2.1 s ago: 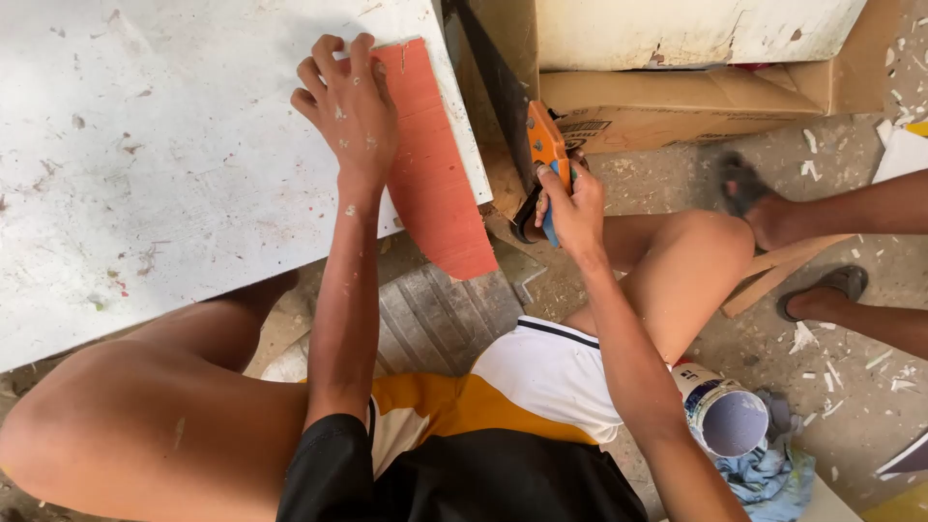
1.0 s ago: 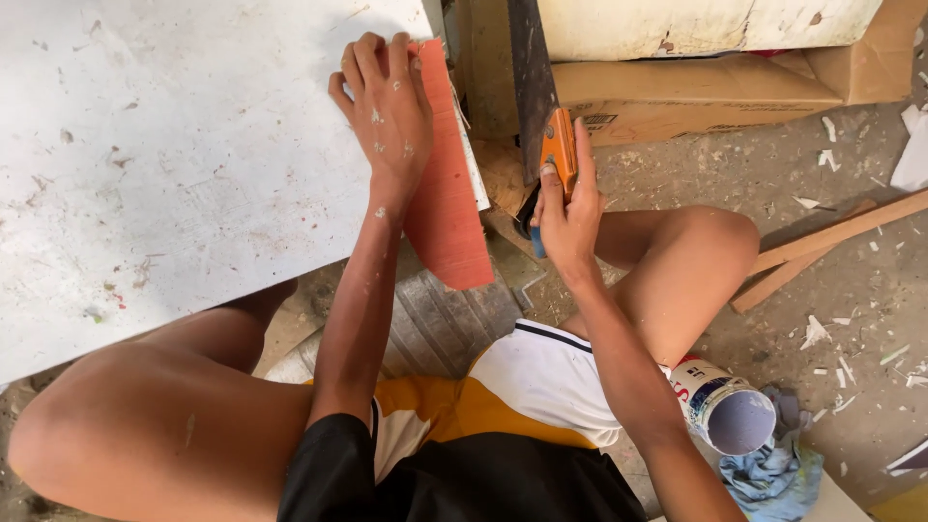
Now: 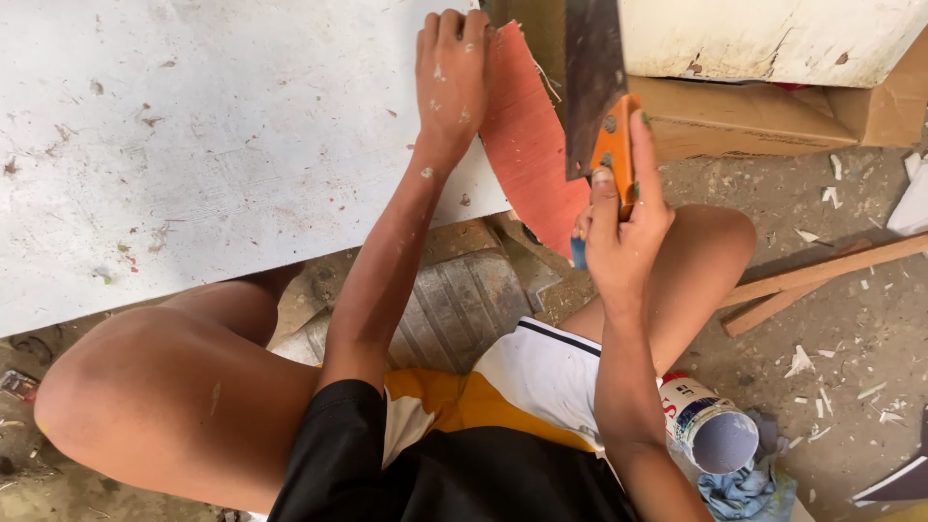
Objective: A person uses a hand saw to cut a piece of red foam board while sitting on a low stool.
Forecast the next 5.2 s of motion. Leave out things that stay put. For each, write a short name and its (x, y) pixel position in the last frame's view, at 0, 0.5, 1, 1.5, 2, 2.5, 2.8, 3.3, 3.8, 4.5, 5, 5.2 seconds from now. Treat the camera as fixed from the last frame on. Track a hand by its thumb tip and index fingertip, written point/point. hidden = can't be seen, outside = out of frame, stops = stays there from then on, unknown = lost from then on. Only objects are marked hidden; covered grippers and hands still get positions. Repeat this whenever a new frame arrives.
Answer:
red foam board piece: (528, 145) (515, 147) (512, 151) (510, 149) (514, 148) (514, 141) (506, 142) (511, 144) (508, 145) (514, 139) (512, 153) (506, 156)
hand saw with orange and blue handle: (603, 116) (554, 123) (547, 152) (548, 173) (525, 42) (551, 190) (524, 85) (525, 140) (514, 60) (550, 232) (532, 71) (541, 83)
left hand: (481, 32)/(479, 41) (466, 50)/(481, 42) (463, 44)/(479, 28) (469, 40)/(482, 32) (476, 34)/(485, 29) (469, 38)/(485, 35) (481, 41)/(486, 35) (469, 48)/(485, 42) (474, 46)/(486, 42) (477, 33)/(486, 25) (473, 44)/(483, 30) (469, 53)/(481, 27)
right hand: (610, 172)/(636, 121) (572, 184)/(583, 118) (558, 217)/(575, 145) (567, 246)/(583, 171) (547, 89)/(543, 10) (567, 267)/(582, 190) (543, 144)/(546, 69) (537, 207)/(546, 129) (531, 103)/(539, 30) (561, 291)/(587, 234) (552, 131)/(568, 49) (550, 146)/(582, 77)

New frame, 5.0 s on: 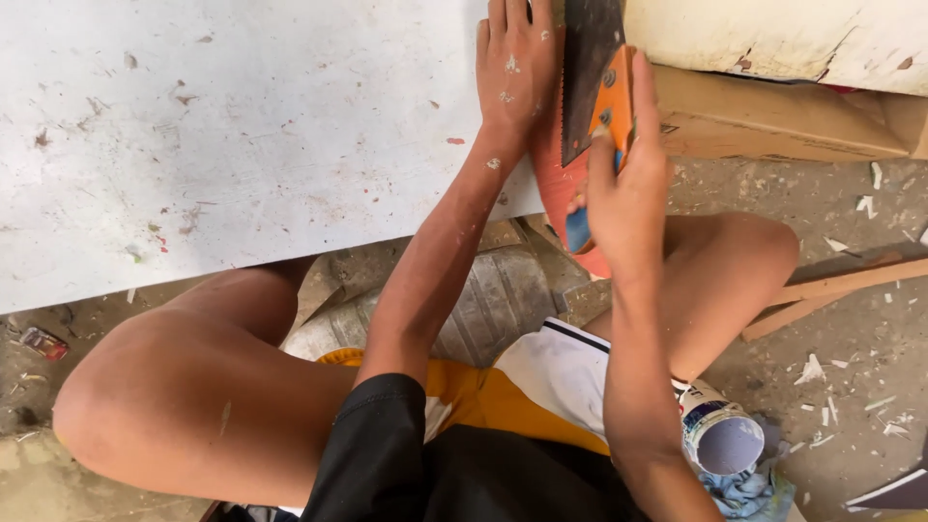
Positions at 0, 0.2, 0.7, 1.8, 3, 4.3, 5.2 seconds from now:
hand saw with orange and blue handle: (599, 75) (604, 86) (590, 59) (608, 54) (599, 166) (603, 171) (609, 75)
left hand: (526, 34)/(539, 20) (521, 44)/(537, 17) (526, 27)/(541, 29) (547, 24)/(546, 35) (525, 35)/(544, 31) (549, 37)/(552, 31) (547, 37)/(553, 29)
right hand: (613, 140)/(642, 54) (607, 155)/(650, 83) (600, 122)/(626, 42) (627, 119)/(647, 28) (606, 229)/(634, 161) (609, 233)/(633, 170) (620, 130)/(650, 45)

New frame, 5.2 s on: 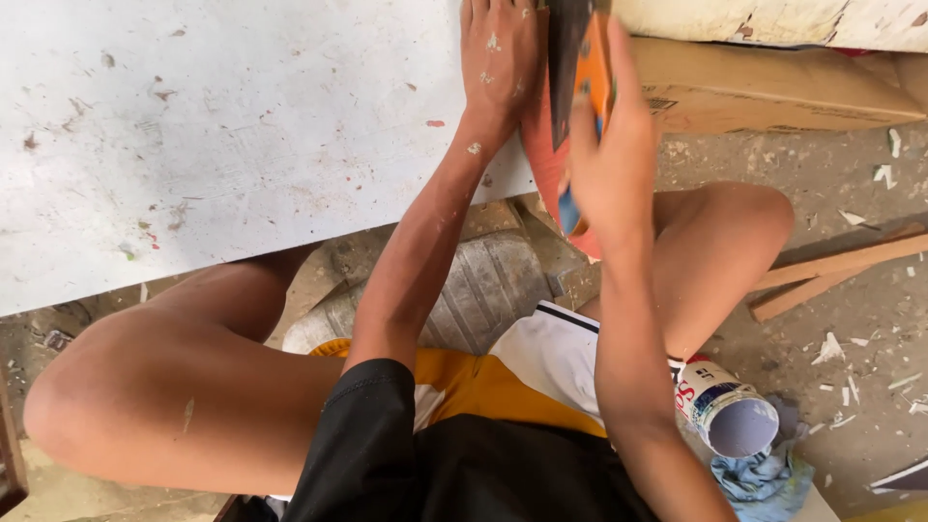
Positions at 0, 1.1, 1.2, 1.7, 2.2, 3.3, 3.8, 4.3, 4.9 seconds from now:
red foam board piece: (545, 138) (583, 130) (583, 130) (582, 136) (551, 137) (556, 131) (547, 133) (549, 139) (551, 145)
hand saw with orange and blue handle: (580, 46) (675, 81) (672, 79) (654, 72) (602, 113) (620, 247) (585, 75) (612, 269) (586, 52)
left hand: (525, 15)/(530, 7) outside/(531, 3) outside/(534, 0) outside/(530, 14) (494, 34)/(518, 14) (521, 15)/(523, 13) (516, 12)/(521, 20) unknown
right hand: (595, 104)/(620, 13) (672, 126)/(674, 112) (666, 122)/(673, 123) (652, 115)/(659, 80) (619, 174)/(639, 98) (630, 321)/(651, 243) (601, 130)/(620, 56) (618, 324)/(642, 253) (601, 108)/(619, 20)

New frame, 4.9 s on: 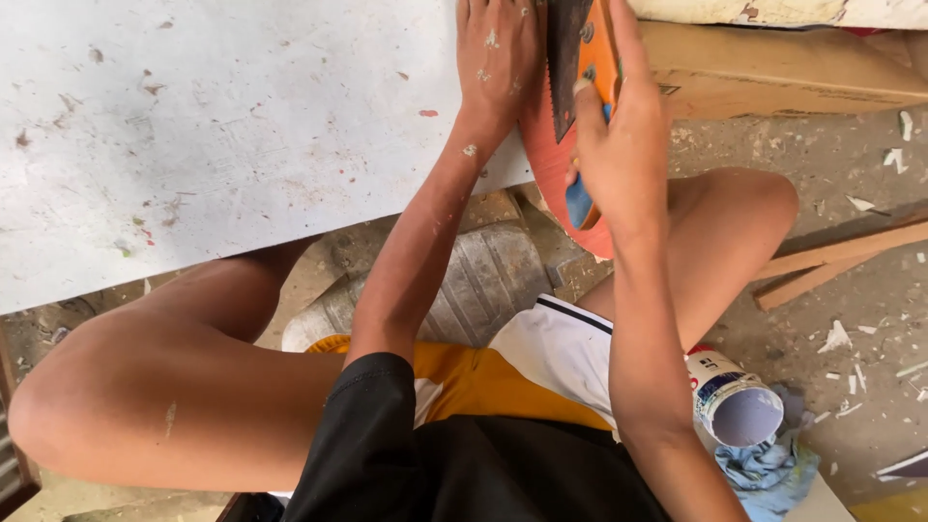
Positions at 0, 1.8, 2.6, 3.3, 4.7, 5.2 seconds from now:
red foam board piece: (551, 133) (550, 134) (563, 109) (565, 109) hidden (549, 140)
hand saw with orange and blue handle: (583, 36) (589, 127) (620, 235) (662, 289) (652, 292) (592, 48)
right hand: (600, 95)/(617, 1) (601, 185)/(631, 107) (633, 296)/(657, 222) (697, 382)/(716, 292) (678, 458)/(736, 358) (604, 136)/(656, 45)

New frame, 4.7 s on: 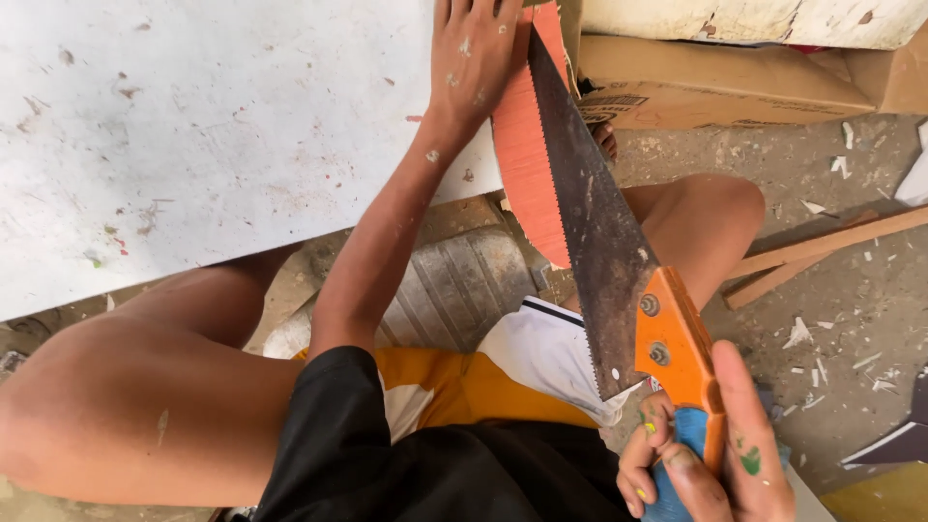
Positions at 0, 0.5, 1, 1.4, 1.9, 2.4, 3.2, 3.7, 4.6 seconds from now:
red foam board piece: hidden (528, 142) (517, 150) (514, 144) (522, 137) (529, 145) (576, 121) (512, 2) (465, 38)
hand saw with orange and blue handle: (635, 283) (570, 52) (574, 63) (550, 101) (586, 176) (554, 35) (525, 95) outside outside
right hand: (668, 441)/(715, 341) (584, 136)/(629, 49) (583, 149)/(635, 74) (543, 200)/(587, 136) (606, 278)/(664, 192) (570, 93)/(583, 6) (528, 219)/(579, 144) (571, 148)/(673, 40) (616, 49)/(615, 66)

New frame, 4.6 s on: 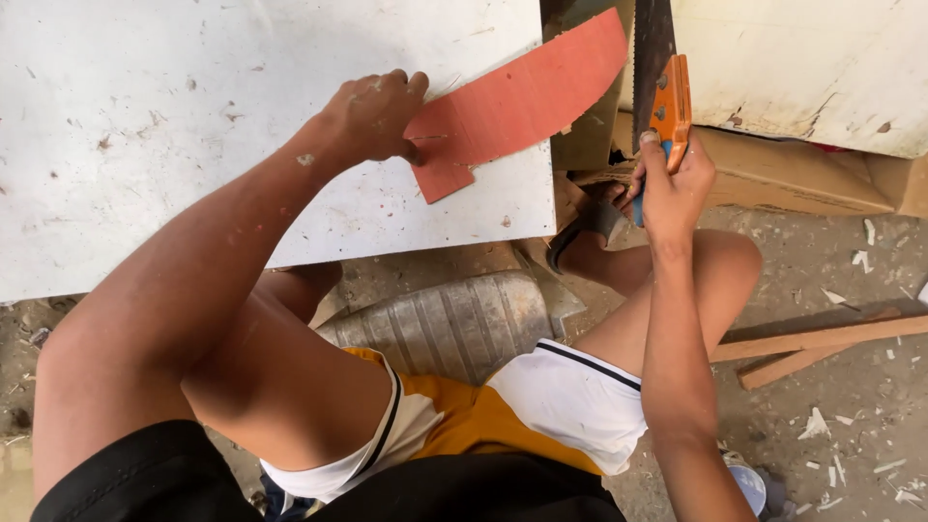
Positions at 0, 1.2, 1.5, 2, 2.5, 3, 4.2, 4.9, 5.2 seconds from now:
red foam board piece: (519, 106) (524, 117) (519, 120) (519, 121) (519, 123) (518, 124) (518, 129) (540, 128) (550, 159)
hand saw with orange and blue handle: (661, 80) (600, 74) (589, 77) (589, 79) (587, 82) (588, 80) (594, 92) (676, 89) (700, 89)
left hand: (422, 162)/(401, 106) (430, 185)/(440, 174) (431, 190)/(442, 175) (434, 187)/(439, 173) (435, 188)/(438, 172) (435, 187)/(438, 172) (470, 173)/(529, 163) (519, 176)/(547, 83) (575, 142)/(523, 119)
right hand: (651, 133)/(649, 146) (585, 112)/(585, 116) (576, 109)/(575, 110) (577, 112)/(576, 120) (576, 113)/(575, 121) (577, 113)/(574, 122) (581, 118)/(582, 99) (660, 128)/(658, 122) (681, 149)/(684, 161)

